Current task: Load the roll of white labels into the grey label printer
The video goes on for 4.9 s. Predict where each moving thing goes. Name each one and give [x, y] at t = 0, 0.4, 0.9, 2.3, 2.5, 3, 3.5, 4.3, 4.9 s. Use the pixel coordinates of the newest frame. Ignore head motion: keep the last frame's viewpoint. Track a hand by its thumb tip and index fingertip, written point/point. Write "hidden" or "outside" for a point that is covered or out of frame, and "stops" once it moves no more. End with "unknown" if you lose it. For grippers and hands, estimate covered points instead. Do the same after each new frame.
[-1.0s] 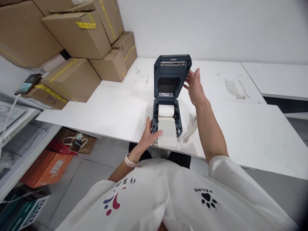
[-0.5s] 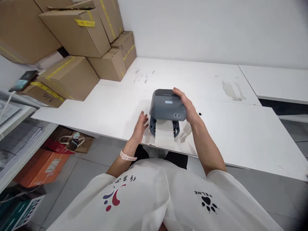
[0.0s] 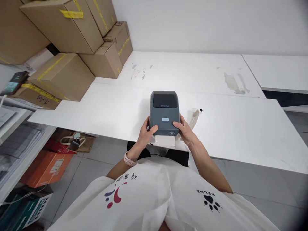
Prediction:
grey label printer: [164, 116] [164, 115] [164, 114] [166, 107] [165, 100] [165, 97] stops
large white label roll: [163, 109] [163, 109] [163, 109] [163, 109] [163, 109] [163, 109] [163, 108] [195, 95] [194, 96]
left hand: [157, 124]/[152, 115] [155, 131]/[151, 125] [162, 141]/[158, 147] [144, 103]/[149, 93] [151, 104]/[149, 96] [153, 113]/[151, 107] stops
right hand: [172, 121]/[175, 108] [173, 120]/[176, 110] [171, 118]/[181, 105] [191, 102]/[189, 86] [187, 77]/[188, 62] [167, 98]/[166, 85] [164, 116]/[156, 104] [191, 101]/[194, 89] [202, 114]/[194, 107]

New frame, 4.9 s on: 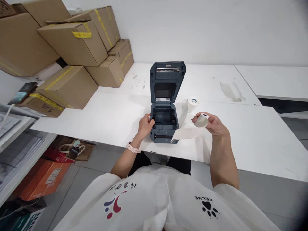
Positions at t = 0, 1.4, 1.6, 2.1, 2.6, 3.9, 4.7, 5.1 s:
grey label printer: [165, 105] [165, 105] [165, 105] [165, 105] [165, 105] [165, 121] stops
small white label roll: [202, 119] [163, 117] stops
left hand: [152, 119]/[152, 115] [155, 119]/[152, 115] [155, 119]/[152, 116] [156, 119]/[152, 115] [157, 118]/[153, 114] [158, 127]/[155, 119] [163, 148]/[164, 155] [141, 125]/[147, 120]
right hand: [201, 121]/[193, 114] [163, 136]/[156, 133] [164, 137]/[159, 135] [167, 139]/[162, 136] [178, 112]/[178, 103] [173, 130]/[174, 116] [167, 133]/[165, 126] [180, 133]/[181, 118]

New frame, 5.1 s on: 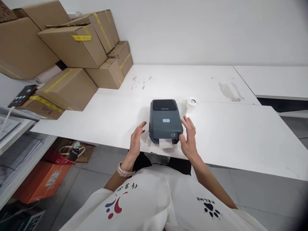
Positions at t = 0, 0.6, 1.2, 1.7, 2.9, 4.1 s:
grey label printer: [166, 120] [165, 109] [164, 106] stops
large white label roll: [192, 105] [192, 105] [192, 105] [192, 105] [193, 102] [163, 117]
small white label roll: [162, 119] [162, 119] [162, 117] [205, 118] hidden [205, 121]
left hand: [140, 127]/[146, 122] [157, 119]/[151, 110] [153, 122]/[149, 107] [152, 121]/[150, 108] [153, 121]/[150, 108] [154, 118]/[150, 110]
right hand: [179, 134]/[180, 120] [180, 87]/[186, 73] [164, 119]/[161, 119] [201, 122]/[199, 116] [187, 100]/[184, 98] [163, 138]/[156, 132]

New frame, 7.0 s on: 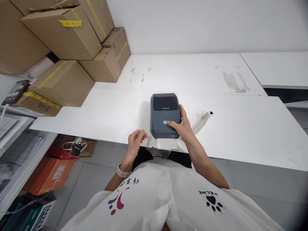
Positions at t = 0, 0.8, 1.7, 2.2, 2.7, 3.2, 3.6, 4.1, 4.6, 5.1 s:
grey label printer: [166, 116] [167, 114] [164, 99] stops
large white label roll: hidden hidden [163, 112] [182, 101] [202, 96] [198, 99] stops
small white label roll: [209, 114] [209, 114] [209, 114] [209, 114] [209, 114] [209, 116] [190, 110] [163, 114] stops
left hand: [145, 131]/[148, 136] [145, 118]/[149, 107] [153, 116]/[152, 107] [153, 117]/[153, 107] [153, 117]/[153, 107] [153, 117]/[153, 107] [153, 117]/[152, 107] [154, 117]/[152, 107] [159, 114]/[153, 105] [159, 114]/[153, 105]

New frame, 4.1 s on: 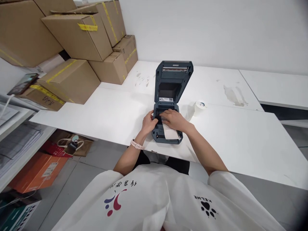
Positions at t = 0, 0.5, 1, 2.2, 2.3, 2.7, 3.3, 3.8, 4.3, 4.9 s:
grey label printer: [168, 104] [168, 104] [168, 104] [169, 106] [169, 107] [168, 122] [168, 122] [167, 122] [168, 121] [169, 108]
left hand: [156, 120]/[155, 111] [161, 119]/[156, 109] [162, 118]/[156, 109] [167, 139]/[152, 123] [165, 140]/[152, 124] [154, 122]/[148, 114] [162, 134]/[155, 124] [169, 145]/[167, 151] [145, 131]/[149, 128] [156, 115]/[154, 108]
right hand: [164, 122]/[161, 118] [162, 146]/[160, 133] [161, 151]/[160, 134] [208, 60]/[190, 58] [208, 59]/[183, 60] [176, 126]/[182, 110] [175, 129]/[179, 116] [173, 127]/[180, 115] [174, 128]/[184, 113] [181, 98]/[194, 81]

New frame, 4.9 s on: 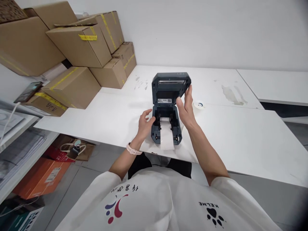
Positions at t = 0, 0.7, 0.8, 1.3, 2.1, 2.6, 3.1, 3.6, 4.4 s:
large white label roll: [199, 107] [199, 107] [199, 107] [199, 107] [177, 113] [165, 116] stops
small white label roll: [165, 120] [165, 121] [165, 122] [200, 120] [197, 120] stops
right hand: [178, 99]/[189, 83] [164, 122]/[160, 122] [165, 123]/[159, 122] [198, 125]/[199, 117] unknown

